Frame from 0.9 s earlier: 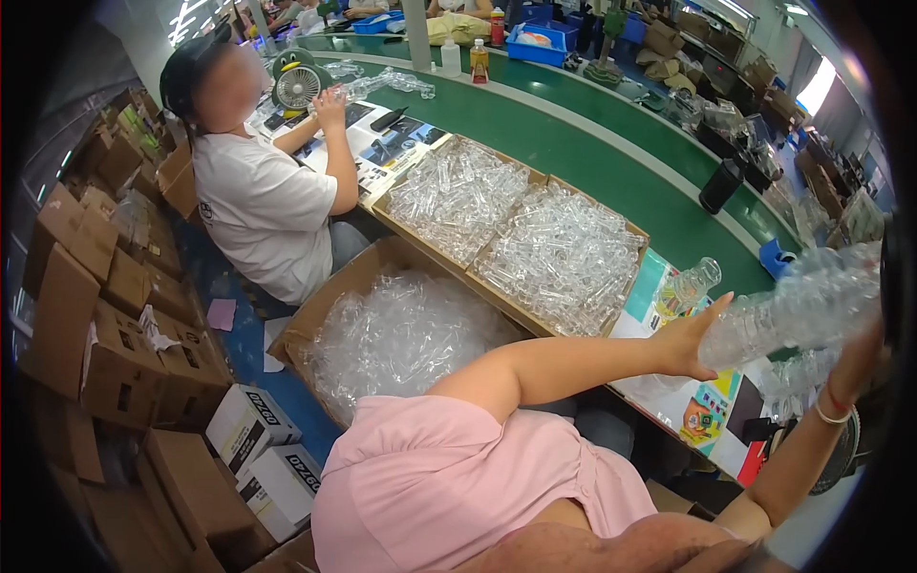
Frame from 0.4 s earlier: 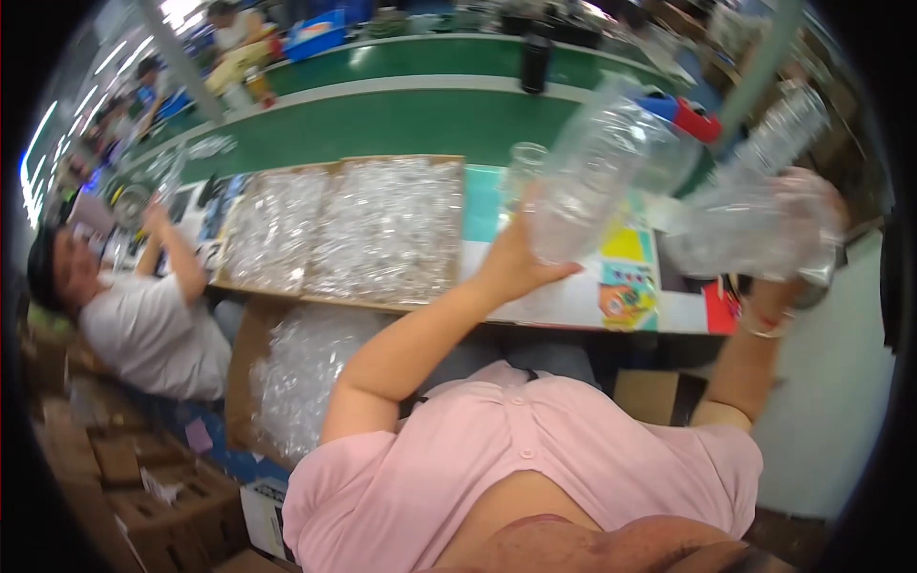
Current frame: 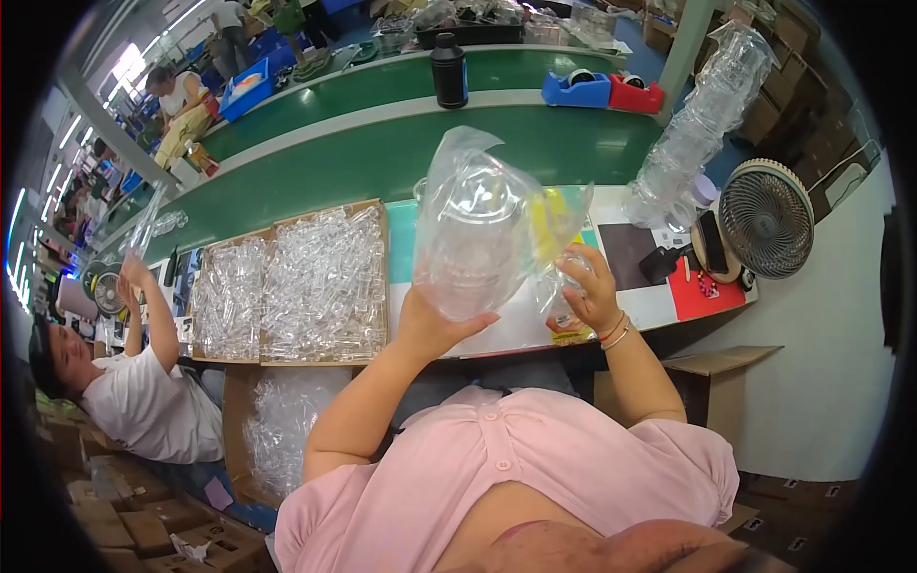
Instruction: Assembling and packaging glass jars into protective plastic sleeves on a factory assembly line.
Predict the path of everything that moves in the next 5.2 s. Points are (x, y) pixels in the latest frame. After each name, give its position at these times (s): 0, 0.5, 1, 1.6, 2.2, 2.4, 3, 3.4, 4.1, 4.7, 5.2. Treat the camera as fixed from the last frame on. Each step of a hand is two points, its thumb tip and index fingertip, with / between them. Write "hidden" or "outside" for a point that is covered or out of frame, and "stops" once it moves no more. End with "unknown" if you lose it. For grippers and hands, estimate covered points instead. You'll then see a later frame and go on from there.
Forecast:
stack of clear jars in plastic sleeves: (470, 236) (422, 255) (331, 297) (320, 337) (454, 247) (462, 242) (480, 261) (467, 290) (394, 346) (467, 289) (467, 289)
clear ribbed jar: (565, 284) (580, 275) (580, 275) (577, 274) (587, 215) stops
clear ribbed jar: hidden hidden hidden hidden hidden hidden (630, 123) (570, 232) (554, 258) stops
crumpled clear plastic sleeves: (552, 265) (611, 290) (678, 322) (606, 319) (615, 253) (604, 258) (616, 284) (581, 308) (603, 272) (604, 323) (587, 305)
left hand: (494, 321)/(468, 258) (469, 329)/(445, 283) (454, 332)/(421, 276) (413, 339)/(396, 275) (478, 325)/(455, 274) (478, 319)/(452, 264) (488, 322)/(431, 241) (490, 336)/(439, 247) (365, 343)/(352, 323) (473, 343)/(574, 347) (541, 304)/(617, 359)
right hand: (560, 285)/(559, 262) (629, 240)/(608, 229) (711, 285)/(700, 281) (575, 293)/(586, 236) (607, 190)/(624, 153) (597, 223)/(584, 124) (658, 204)/(640, 94) (560, 247)/(575, 195) (636, 248)/(640, 224) (642, 286)/(597, 281) (568, 313)/(573, 255)

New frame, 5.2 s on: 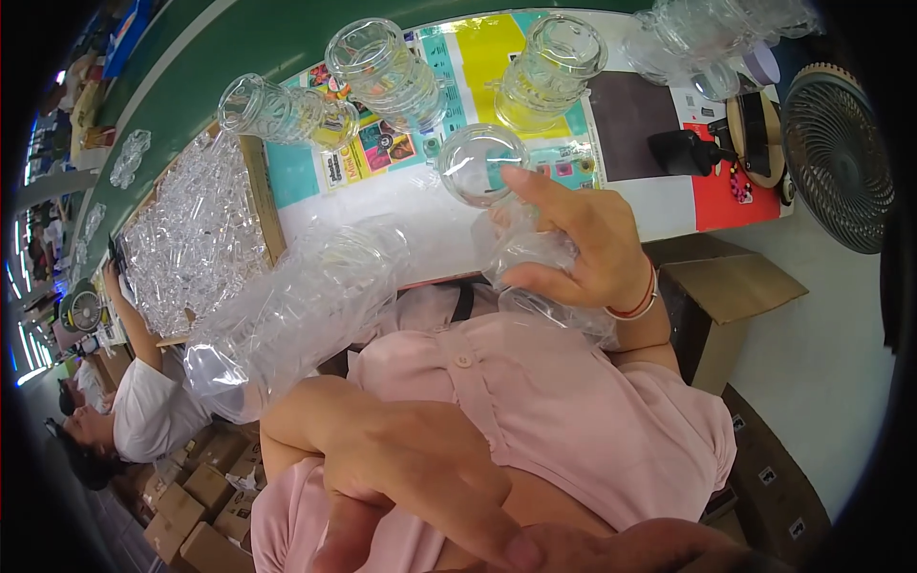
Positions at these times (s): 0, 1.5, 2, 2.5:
stack of clear jars in plastic sleeves: (294, 318) (276, 213) (257, 211) (241, 231)
crumpled clear plastic sleeves: (542, 279) (528, 340) (540, 286) (534, 261)
left hand: (305, 568)/(500, 570) (379, 243)/(332, 210) (351, 252)/(282, 243) (526, 248)/(430, 156)
right hand: (509, 281)/(515, 174) (581, 283)/(541, 289) (559, 215)/(562, 225) (544, 228)/(550, 233)

